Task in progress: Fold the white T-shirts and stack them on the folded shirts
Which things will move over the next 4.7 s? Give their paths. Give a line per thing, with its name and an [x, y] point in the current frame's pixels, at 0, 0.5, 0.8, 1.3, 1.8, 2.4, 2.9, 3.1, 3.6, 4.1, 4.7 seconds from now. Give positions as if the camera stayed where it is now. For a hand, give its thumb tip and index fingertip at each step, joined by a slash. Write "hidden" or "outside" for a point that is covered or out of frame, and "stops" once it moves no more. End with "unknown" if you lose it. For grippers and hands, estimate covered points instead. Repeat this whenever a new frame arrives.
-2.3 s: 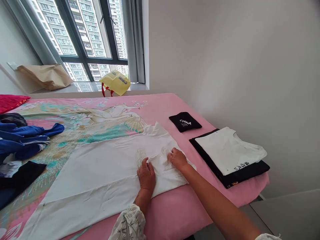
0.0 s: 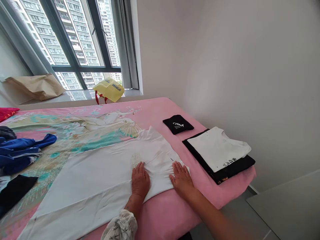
white T-shirt with pale print: [113, 175] [114, 177] [113, 176] [113, 178] [113, 177] [114, 178] [114, 176] [113, 177] [120, 174] [123, 169] [120, 172]
left hand: [144, 171]/[145, 163] [141, 168]/[140, 161] [148, 178]/[152, 176] [146, 179]/[150, 170] [146, 179]/[149, 169] [150, 179]/[149, 170] [150, 178]/[149, 169] [149, 178]/[148, 169] [164, 154]/[161, 150] [163, 148]/[162, 152] [164, 170]/[164, 163]
right hand: [171, 175]/[174, 164] [172, 174]/[174, 163] [163, 177]/[157, 170] [166, 162]/[166, 154] [173, 157]/[172, 158] [154, 174]/[150, 167] [160, 176]/[162, 164] [173, 178]/[171, 169] [180, 185]/[178, 172] stops

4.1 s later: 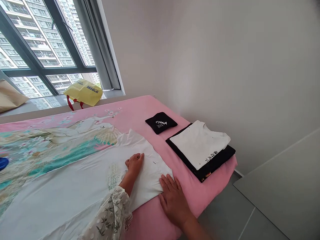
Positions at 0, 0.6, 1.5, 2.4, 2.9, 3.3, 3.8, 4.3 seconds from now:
white T-shirt with pale print: [89, 192] [83, 198] [73, 211] [76, 210] [79, 214] [72, 227] outside outside
left hand: [143, 154]/[143, 159] [142, 182]/[144, 172] outside/[71, 239] outside/[95, 225] outside outside outside outside
right hand: [162, 195]/[159, 179] [162, 195]/[160, 180] [163, 203]/[153, 194] [162, 208]/[162, 190] [171, 199]/[158, 193] [173, 197]/[163, 193] outside outside

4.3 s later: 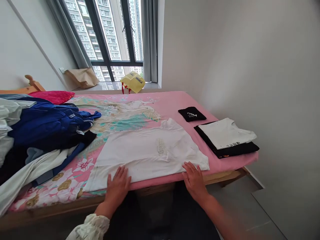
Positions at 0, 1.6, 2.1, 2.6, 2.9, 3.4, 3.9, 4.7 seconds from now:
white T-shirt with pale print: [146, 154] [146, 154] [145, 152] [147, 150] [149, 148] [149, 147] [147, 150] [148, 154]
left hand: [129, 178]/[129, 170] [127, 176]/[126, 165] [100, 171]/[109, 157] [137, 170]/[137, 159] [186, 173]/[190, 163] [187, 175]/[191, 162] [187, 177]/[191, 163] [118, 173]/[115, 163]
right hand: [185, 174]/[183, 167] [141, 182]/[142, 170] [197, 171]/[198, 162] [211, 168]/[211, 165] [211, 161]/[206, 165] [213, 162]/[214, 164] [193, 167]/[195, 158] [176, 166]/[176, 156]

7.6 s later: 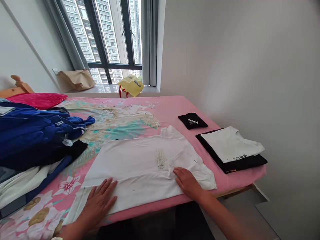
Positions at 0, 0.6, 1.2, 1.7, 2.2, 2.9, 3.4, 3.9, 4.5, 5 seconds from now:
white T-shirt with pale print: [144, 169] [146, 171] [145, 164] [143, 165] [147, 176] [146, 180] [143, 178] [141, 179] [145, 176] [148, 171]
left hand: [113, 196]/[116, 182] [119, 160]/[119, 153] [110, 143]/[112, 139] [107, 144]/[105, 145] [88, 178]/[92, 180] [85, 185]/[90, 186] [88, 189]/[92, 182] [173, 178]/[174, 161] [180, 177]/[180, 158] [181, 149]/[182, 152]
right hand: [177, 178]/[173, 171] [170, 153]/[168, 150] [172, 132]/[173, 127] [174, 129]/[173, 127] [188, 166]/[186, 163] [195, 173]/[191, 168] [197, 178]/[189, 172] [195, 158]/[194, 160] [197, 161]/[195, 162] [203, 158]/[200, 158]

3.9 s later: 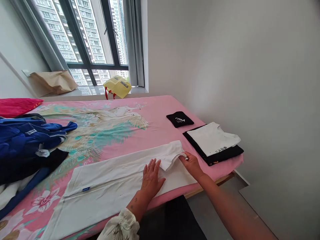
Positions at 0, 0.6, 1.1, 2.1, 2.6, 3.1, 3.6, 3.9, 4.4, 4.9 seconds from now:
white T-shirt with pale print: [127, 183] [131, 180] [133, 174] [138, 167] stops
left hand: [161, 178]/[160, 161] [168, 176]/[167, 158] [167, 149]/[168, 151] [165, 158]/[166, 152] stops
right hand: [179, 156]/[179, 158] [182, 159]/[180, 160] [187, 156]/[185, 156] [175, 147]/[174, 146] [181, 142]/[181, 137] [179, 143]/[180, 142] [180, 144]/[179, 143] [181, 142]/[178, 140] [182, 140]/[179, 140] [179, 145]/[179, 144]

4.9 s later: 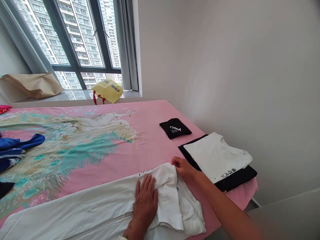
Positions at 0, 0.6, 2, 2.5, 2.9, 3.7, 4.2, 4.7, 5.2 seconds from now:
white T-shirt with pale print: [113, 212] [114, 211] [111, 211] [113, 210] [114, 210] [109, 213] [96, 227] [93, 239] [99, 223]
left hand: [154, 190]/[155, 179] [154, 190]/[153, 176] [153, 190]/[152, 176] [152, 190]/[151, 175] [156, 190]/[153, 176] [162, 193]/[154, 175] [152, 229]/[155, 214] [135, 234]/[150, 238] [135, 203]/[142, 194]
right hand: [174, 169]/[173, 167] [179, 165]/[180, 165] [174, 173]/[169, 175] [169, 165]/[160, 171] [174, 165]/[169, 162] [175, 167]/[174, 159] [184, 202]/[185, 206] [187, 204]/[188, 205] [176, 165]/[178, 170]

